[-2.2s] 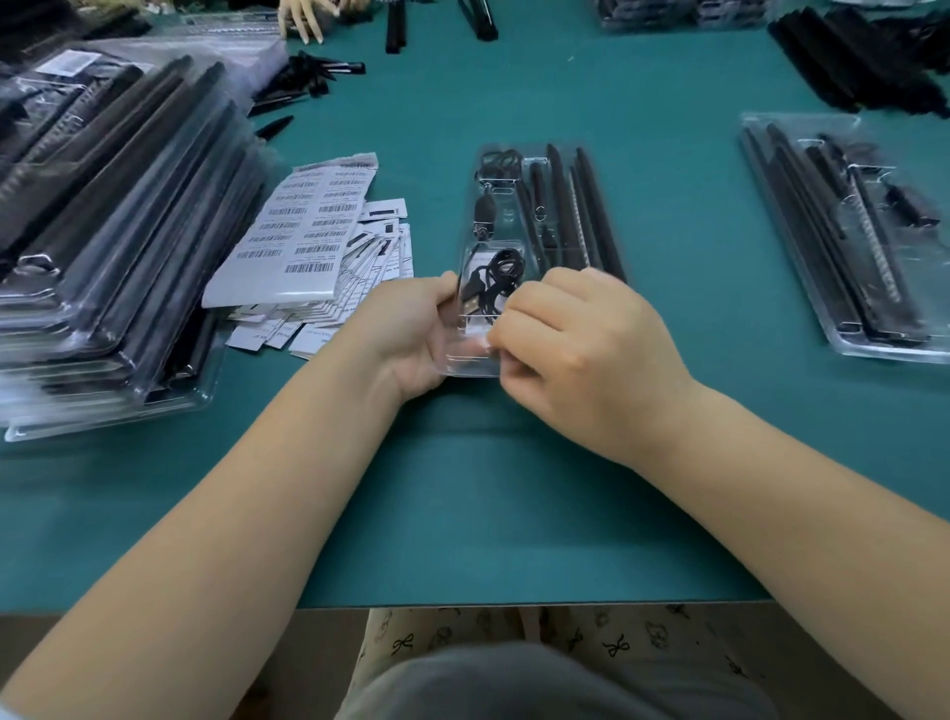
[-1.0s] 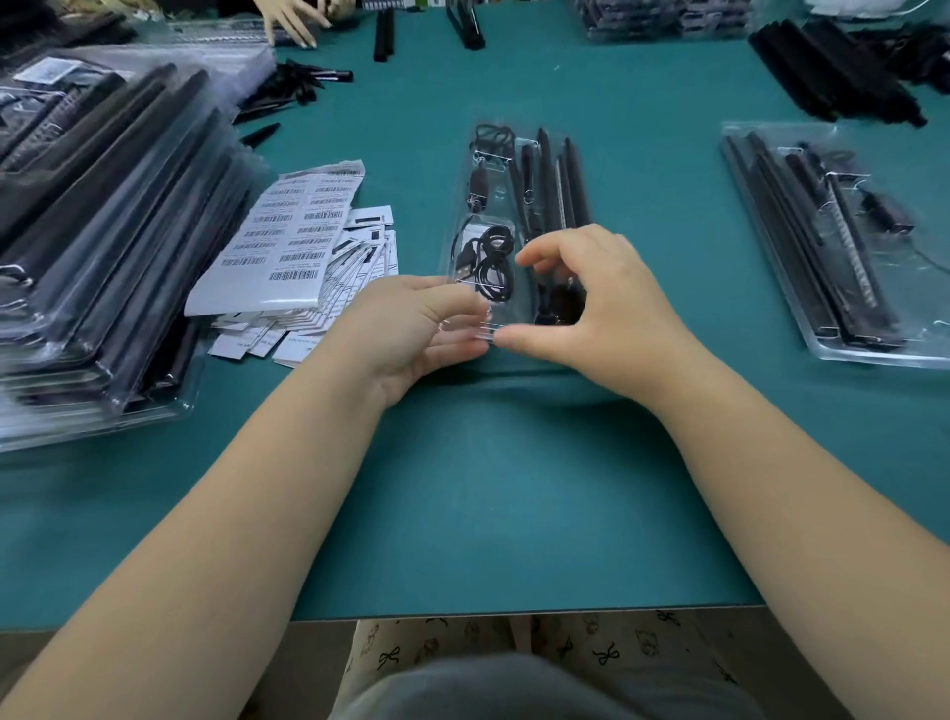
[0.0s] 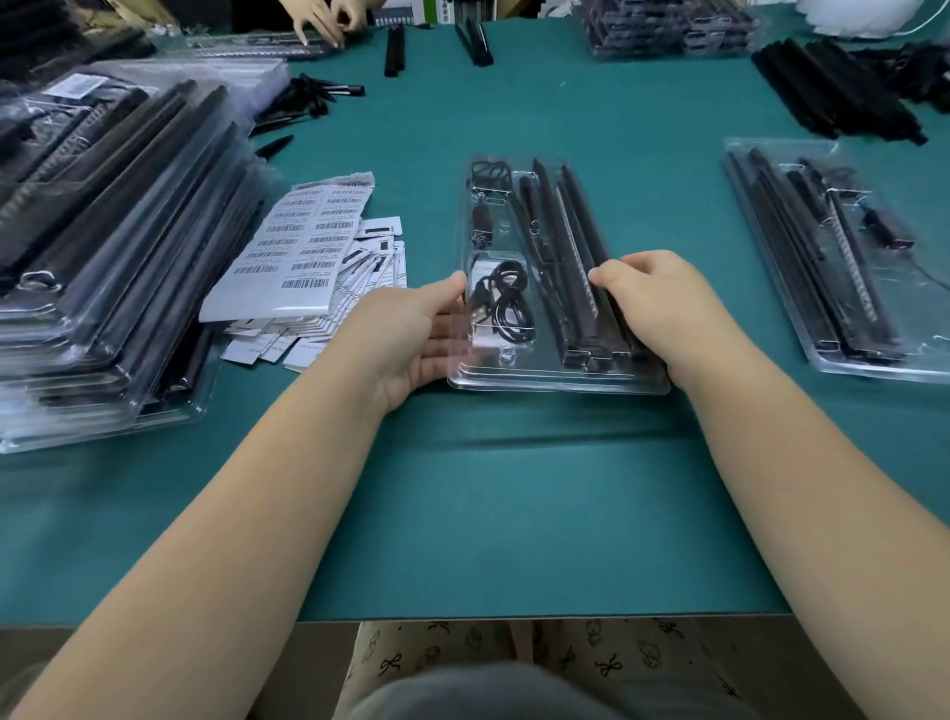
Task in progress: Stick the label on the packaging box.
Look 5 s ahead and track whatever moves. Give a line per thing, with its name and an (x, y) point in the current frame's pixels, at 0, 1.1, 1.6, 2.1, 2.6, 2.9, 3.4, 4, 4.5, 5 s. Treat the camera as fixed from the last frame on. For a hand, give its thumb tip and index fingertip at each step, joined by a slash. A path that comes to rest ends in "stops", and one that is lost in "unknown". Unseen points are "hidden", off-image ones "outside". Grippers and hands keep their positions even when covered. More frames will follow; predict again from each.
clear blister pack with black rods and coiled cable: (545, 275) (543, 297) (538, 309) (538, 311) (534, 311) (533, 303) (539, 348) stops
sheet of barcode labels: (294, 249) (294, 249) (294, 249) (294, 249) (294, 249) (294, 249) (309, 222) (536, 152) (520, 221) (496, 226)
left hand: (469, 280)/(475, 309) (497, 304)/(470, 343) (528, 324)/(483, 261) (516, 324)/(469, 265) (515, 287)/(497, 259) (524, 269)/(495, 277) (340, 272)/(284, 224) (567, 299)/(566, 300) (500, 235)/(511, 234) (479, 229)/(505, 251)
right hand: (595, 263)/(605, 273) (567, 294)/(606, 280) (570, 294)/(587, 285) (575, 295)/(591, 282) (570, 289)/(586, 281) (574, 293)/(583, 281) (580, 278)/(601, 263) (549, 253)/(539, 271) (570, 235)/(583, 250) (533, 260)/(528, 228)

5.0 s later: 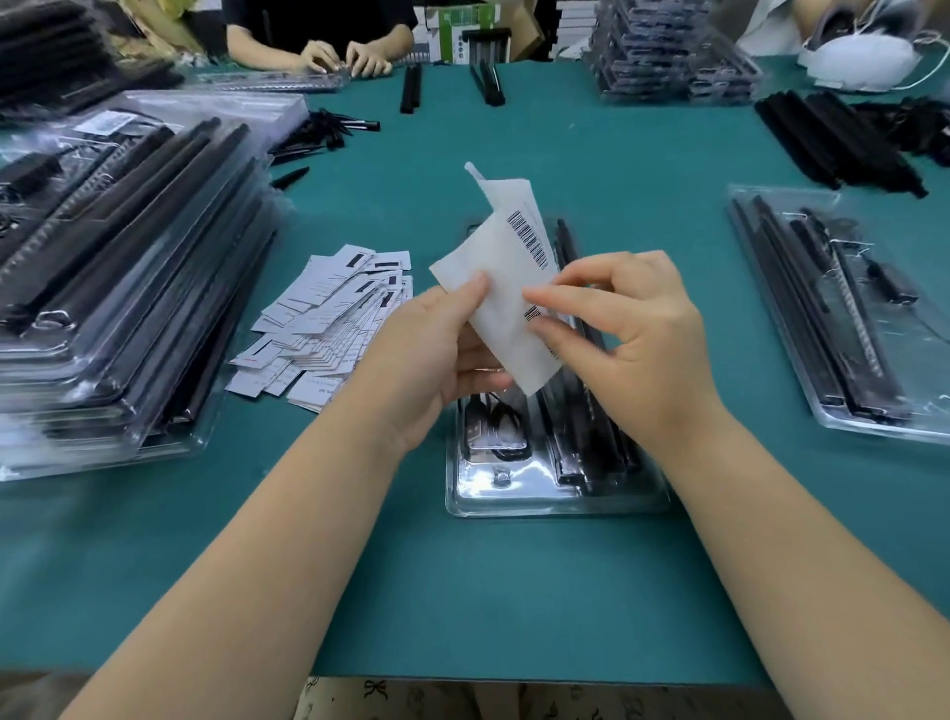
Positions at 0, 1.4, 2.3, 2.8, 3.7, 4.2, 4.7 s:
sheet of barcode labels: (505, 275) (540, 270) (520, 296) (563, 280) (561, 351) (578, 399) (590, 426)
left hand: (487, 275)/(512, 296) (495, 298)/(515, 312) (494, 300)/(511, 317) (501, 303)/(515, 325) (521, 319)/(538, 337) (501, 294)/(520, 332) (516, 293)/(526, 338)
right hand: (540, 308)/(536, 277) (529, 304)/(524, 299) (531, 305)/(529, 308) (525, 318)/(527, 316) (543, 299)/(534, 288) (522, 329)/(510, 290) (524, 327)/(502, 304)

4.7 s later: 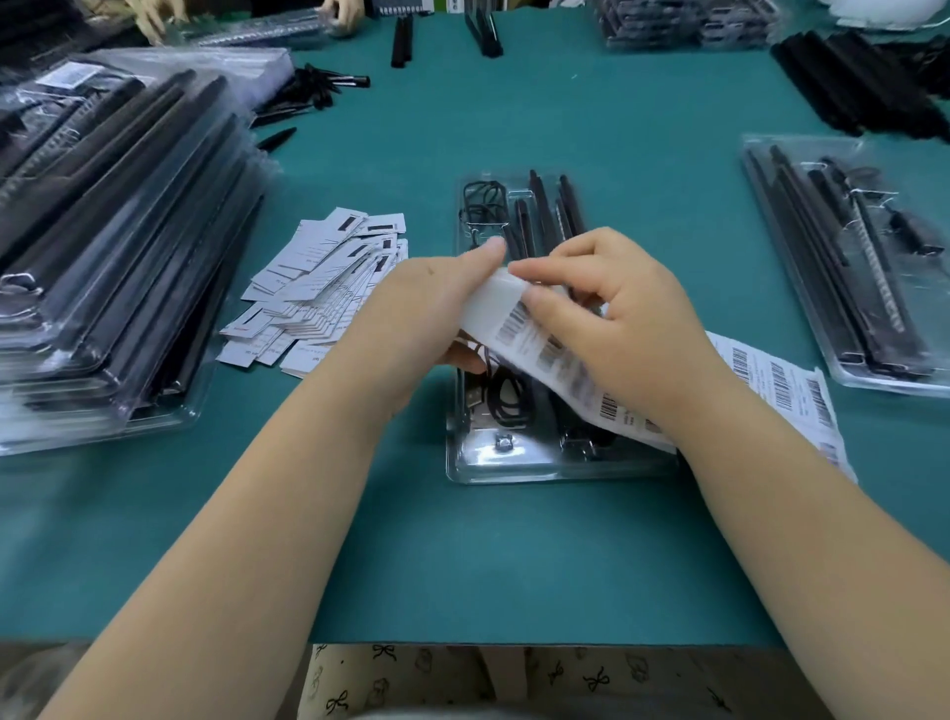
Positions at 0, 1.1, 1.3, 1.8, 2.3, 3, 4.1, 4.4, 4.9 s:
sheet of barcode labels: (594, 389) (468, 277) (492, 305) (492, 320) (383, 302) (360, 319) stops
small barcode sticker: (512, 318) (610, 206) (632, 202) (679, 193) (605, 234) (492, 182) (486, 215) stops
left hand: (515, 248)/(526, 297) (269, 222)/(227, 171) (342, 214)/(315, 165) (508, 330)/(452, 252) (316, 279)/(321, 197) (621, 393)/(567, 299) (620, 404)/(551, 280) stops
right hand: (524, 286)/(501, 262) (629, 239)/(629, 232) (629, 236)/(639, 226) (665, 213)/(659, 215) (612, 237)/(615, 253) (490, 180)/(503, 200) (464, 181)/(544, 192) (465, 222)/(520, 197) (529, 137)/(518, 184)

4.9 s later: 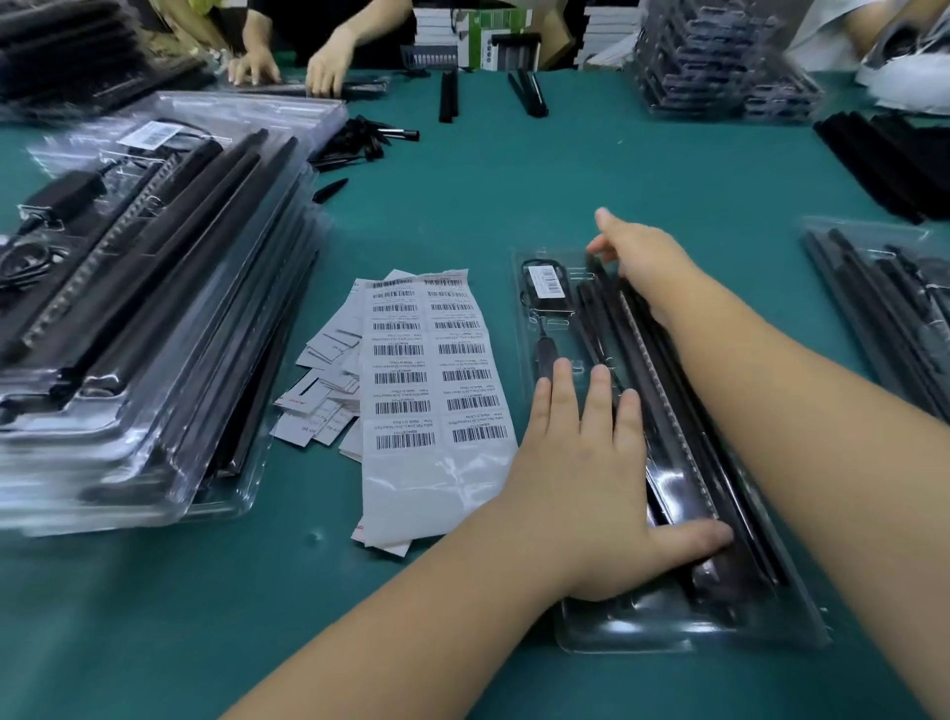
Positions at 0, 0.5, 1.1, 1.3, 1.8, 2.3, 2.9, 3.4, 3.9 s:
clear blister pack with black rods and coiled cable: (646, 430) (646, 430) (670, 426) (681, 404) (636, 320) (85, 205) (53, 247) (104, 244) (52, 244)
small barcode sticker: (546, 282) (546, 282) (557, 273) (589, 258) (571, 114) (130, 34) (111, 101) (177, 106) (123, 100)
left hand: (713, 524)/(629, 376) (716, 502)/(653, 376) (701, 473)/(653, 364) (638, 394)/(580, 307) (461, 351)/(469, 417) outside outside outside outside
right hand: (598, 212)/(581, 255) (713, 372)/(715, 339) (680, 430)/(661, 369) (702, 413)/(689, 354) (680, 339)/(666, 282) (117, 172)/(299, 199) (249, 212)/(256, 252) (191, 286)/(271, 243) (126, 278)/(253, 261)

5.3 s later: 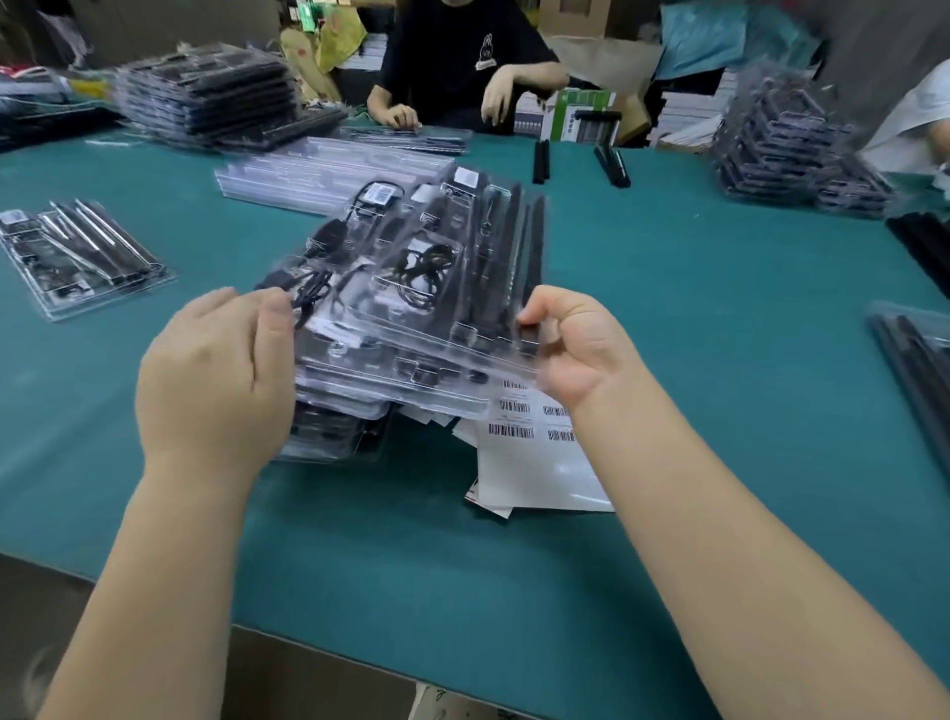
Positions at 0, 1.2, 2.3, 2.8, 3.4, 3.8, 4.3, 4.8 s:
clear blister pack with black rods and coiled cable: (453, 267) (685, 407) (685, 407) (685, 407) hidden hidden hidden hidden
small barcode sticker: (466, 177) (622, 290) (622, 290) (622, 290) hidden hidden hidden hidden
small bunch of filled blister packs: (334, 297) (358, 283) (421, 326) (460, 276) (678, 381) (672, 388) (677, 394) (682, 396)
large stack of filled blister packs: (327, 393) (327, 393) (327, 393) (327, 393) (327, 393) (327, 393) (298, 330) (242, 313)
left hand: (262, 297)/(285, 328) (310, 281)/(290, 271) (394, 339)/(305, 354) (434, 299)/(350, 336) (663, 412)/(593, 452) (509, 350)/(473, 293) (390, 389)/(389, 349) (310, 365)/(346, 326)
right hand: (514, 329)/(518, 302) (733, 477)/(681, 385) (481, 350)/(483, 344) (513, 297)/(536, 281) (722, 403)/(757, 363) (778, 387)/(759, 384) (762, 403)/(722, 406) (765, 402)/(720, 404)

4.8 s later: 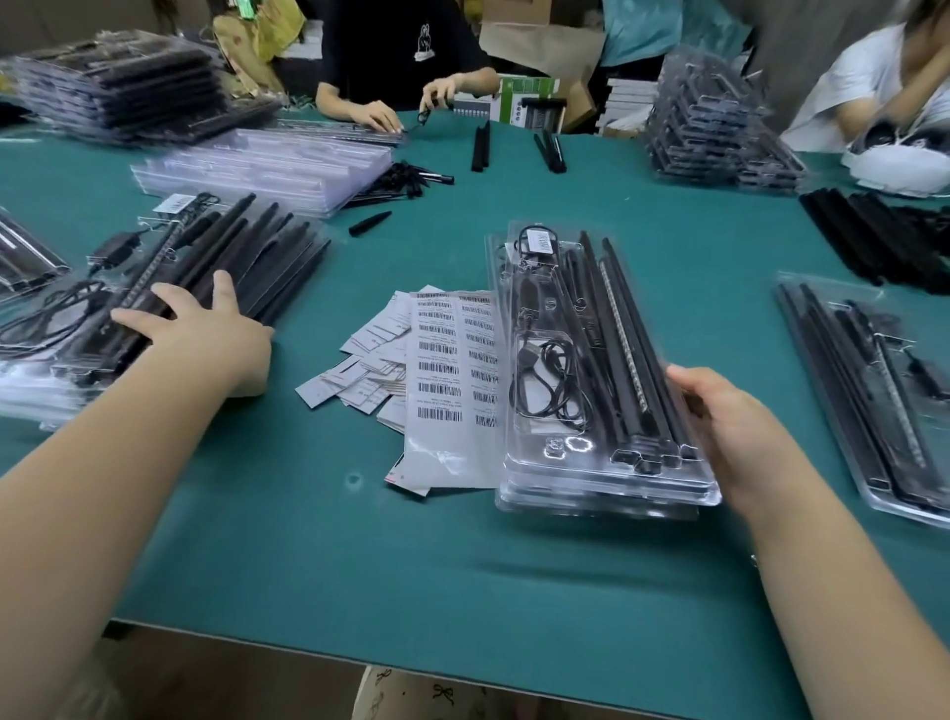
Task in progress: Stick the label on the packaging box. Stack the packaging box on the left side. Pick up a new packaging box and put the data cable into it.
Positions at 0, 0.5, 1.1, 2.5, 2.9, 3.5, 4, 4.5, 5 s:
small bunch of filled blister packs: (594, 368) (605, 365) (710, 358) (752, 339) stops
large stack of filled blister packs: (148, 312) (177, 318) stops
open clear blister tray with black rods: (873, 393) (873, 393) (873, 393) hidden hidden (560, 356) (494, 353) (533, 379) (533, 379)
black USB cable: hidden hidden hidden hidden hidden (669, 499) (712, 505) (635, 289) (664, 279)
left hand: (229, 362)/(270, 321) (566, 381)/(554, 376) (675, 366)/(625, 330) unknown
right hand: (664, 368)/(627, 373) (654, 366)/(635, 331) (764, 355)/(732, 355) unknown

